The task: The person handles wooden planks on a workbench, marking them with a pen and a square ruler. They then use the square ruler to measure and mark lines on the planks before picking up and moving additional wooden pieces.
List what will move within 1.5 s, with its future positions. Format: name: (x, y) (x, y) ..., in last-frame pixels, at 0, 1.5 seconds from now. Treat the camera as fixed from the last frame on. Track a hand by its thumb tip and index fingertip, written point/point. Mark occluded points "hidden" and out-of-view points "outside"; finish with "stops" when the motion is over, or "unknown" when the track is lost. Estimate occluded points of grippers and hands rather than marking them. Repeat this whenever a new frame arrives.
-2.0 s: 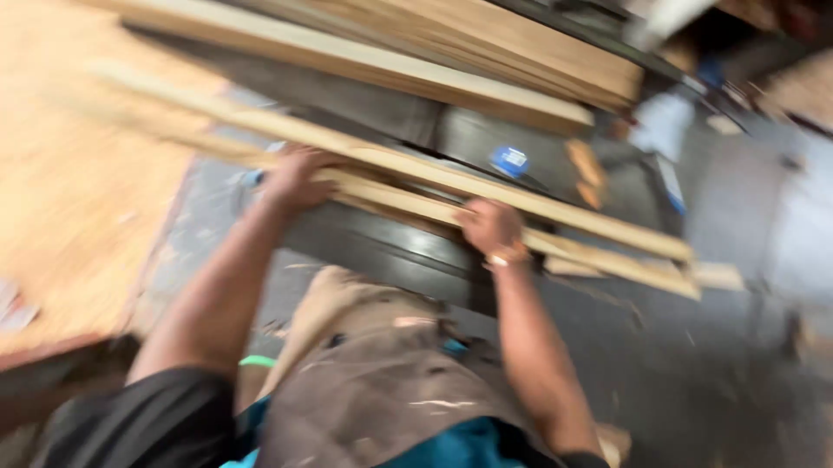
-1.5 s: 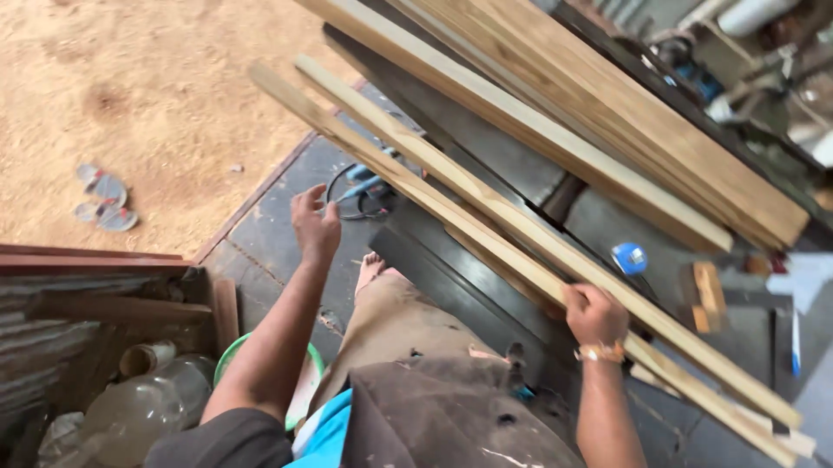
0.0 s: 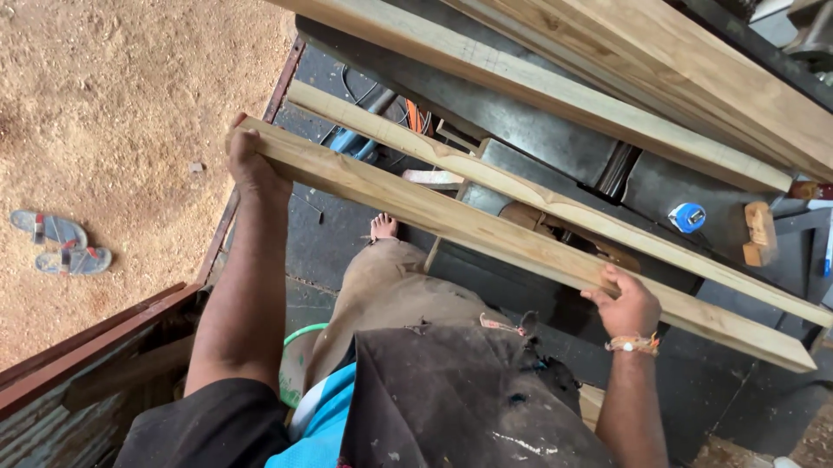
left hand: (255, 138)/(244, 110) (255, 136)/(269, 116)

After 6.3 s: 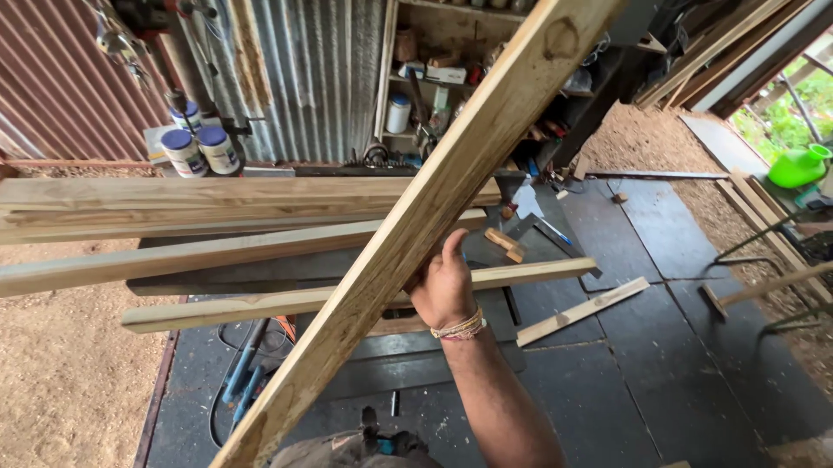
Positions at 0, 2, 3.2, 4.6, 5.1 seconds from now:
long pale wooden plank: (436, 195) (381, 298) (370, 362) (345, 363) hidden
left hand: (139, 467)/(160, 446) (179, 427)/(201, 428) (102, 405)/(103, 413) (102, 392)/(109, 406) unknown
right hand: (468, 233)/(407, 222) (480, 241)/(477, 202) (452, 336)/(454, 343) (444, 327)/(443, 349) (462, 315)/(471, 328)

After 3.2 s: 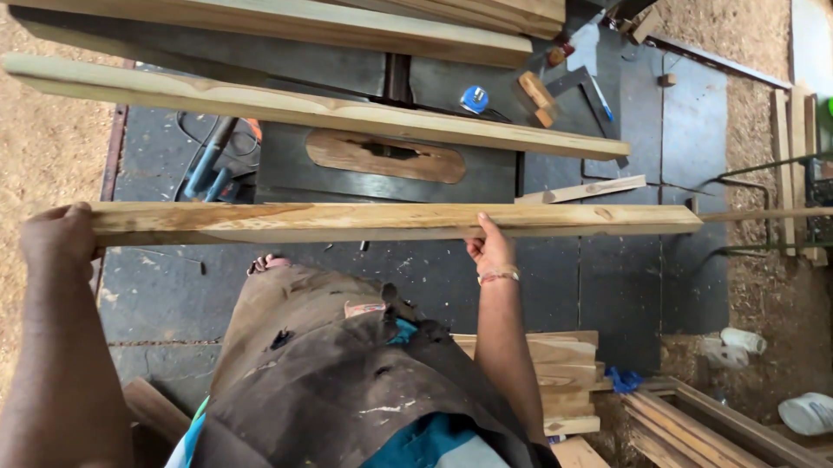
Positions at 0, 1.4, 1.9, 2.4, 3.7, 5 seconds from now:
long pale wooden plank: (391, 221) (358, 212) hidden hidden (360, 206) (403, 172)
white pen with blue cap: (601, 97) (601, 97) (601, 97) (590, 111) (412, 191) (515, 176)
left hand: (84, 204)/(87, 211) (80, 181)/(91, 196) unknown
right hand: (482, 213)/(480, 220) (475, 201)/(466, 222) (500, 194)/(503, 209) (594, 128)/(599, 115) (392, 180)/(390, 177) (498, 179)/(512, 154)

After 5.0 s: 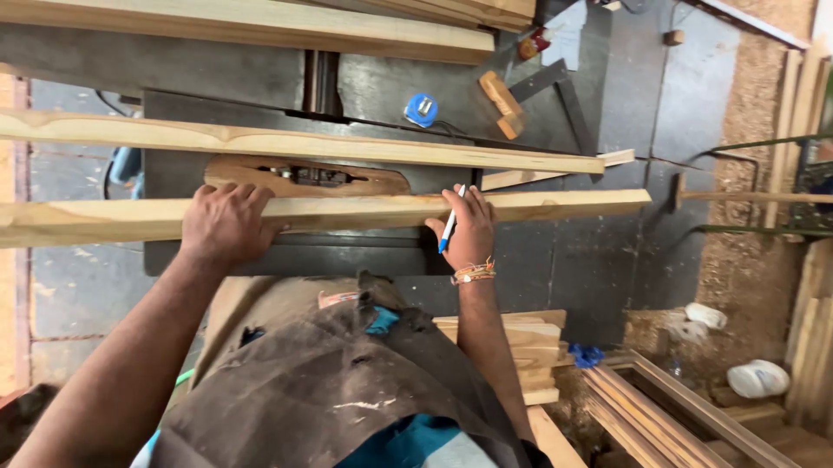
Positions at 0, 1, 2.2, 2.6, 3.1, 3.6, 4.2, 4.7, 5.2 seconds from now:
long pale wooden plank: (319, 213) (337, 224) (343, 221) (340, 218) (299, 226) (280, 231) (314, 228) stops
white pen with blue cap: (452, 218) (601, 150) (636, 235) (592, 286) (496, 300) (333, 309) (367, 283) (356, 264) (333, 235)
metal try square: (568, 95) (561, 103) (621, 178) (578, 219) (475, 225) (320, 233) (298, 239) stops
left hand: (278, 225)/(264, 198) (258, 251)/(259, 202) (317, 245)/(312, 188) (317, 228)/(305, 176) (233, 247)/(235, 192) (267, 223)/(255, 171) (264, 217)/(256, 185) stops
right hand: (435, 216)/(450, 190) (579, 149)/(603, 138) (604, 224)/(609, 225) (557, 268)/(563, 270) (468, 281)/(476, 280) (314, 294)/(332, 287) (364, 265)/(364, 247) (350, 248)/(354, 231) (328, 228)/(334, 212)

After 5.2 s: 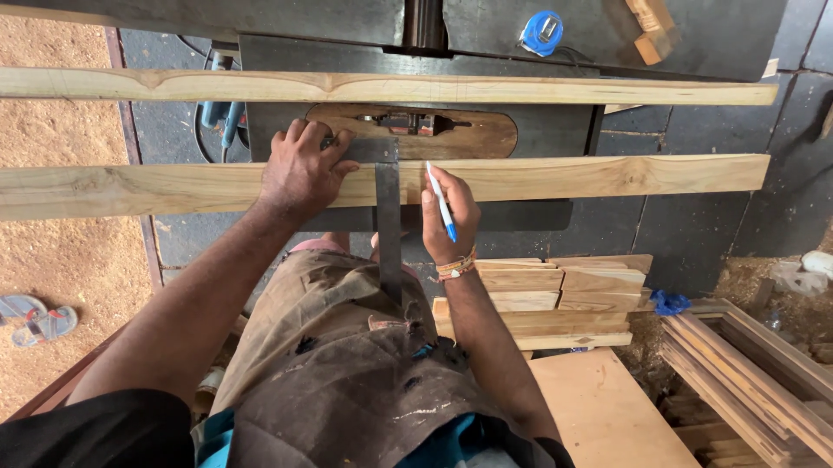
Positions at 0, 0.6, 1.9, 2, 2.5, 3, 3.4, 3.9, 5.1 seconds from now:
long pale wooden plank: (406, 183) (406, 184) (408, 180) (410, 181) (423, 182) (423, 183) (419, 184) (425, 180) (398, 181)
white pen with blue cap: (441, 202) (435, 227) (426, 219) (440, 225) (452, 210) (464, 194) (439, 206) (458, 208) (477, 208)
metal try square: (388, 195) (382, 194) (392, 198) (393, 199) (409, 197) (408, 200) (409, 199) (414, 196) (416, 196)
left hand: (356, 170)/(349, 137) (354, 171)/(349, 144) (359, 174)/(356, 140) (360, 174)/(356, 140) (375, 174)/(373, 139) (377, 174)/(371, 141) (378, 172)/(372, 140) (380, 171)/(381, 136) (380, 167)/(376, 135)
right hand: (428, 189)/(433, 170) (421, 215)/(418, 202) (413, 205)/(412, 185) (424, 212)/(422, 194) (439, 201)/(446, 173) (452, 184)/(452, 164) (430, 196)/(430, 179) (448, 198)/(454, 174) (455, 203)/(463, 178)

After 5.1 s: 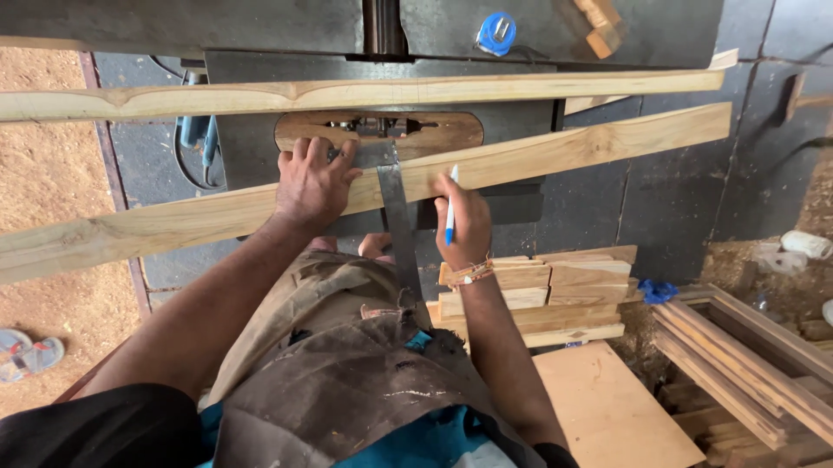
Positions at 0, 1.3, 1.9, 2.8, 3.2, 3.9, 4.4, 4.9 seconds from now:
long pale wooden plank: (377, 187) (356, 168) (349, 166) (337, 167) stops
white pen with blue cap: (452, 205) (420, 171) (390, 173) (359, 173) (454, 166) (461, 172) (485, 173) (401, 193)
metal try square: (394, 199) (317, 188) (306, 186) (63, 202) (100, 176) (127, 168) (127, 158) (132, 157)
left hand: (358, 174)/(352, 144) (263, 162)/(248, 121) (251, 161)/(233, 122) outside (14, 197)/(9, 180) (38, 186)/(36, 166) (39, 178)/(36, 159) (35, 176)/(17, 154)
right hand: (431, 203)/(437, 178) (395, 166)/(394, 160) (364, 170)/(364, 165) (331, 171)/(333, 167) (429, 153)/(429, 149) (444, 153)/(445, 151) (465, 163)/(464, 160) (383, 173)/(384, 169)

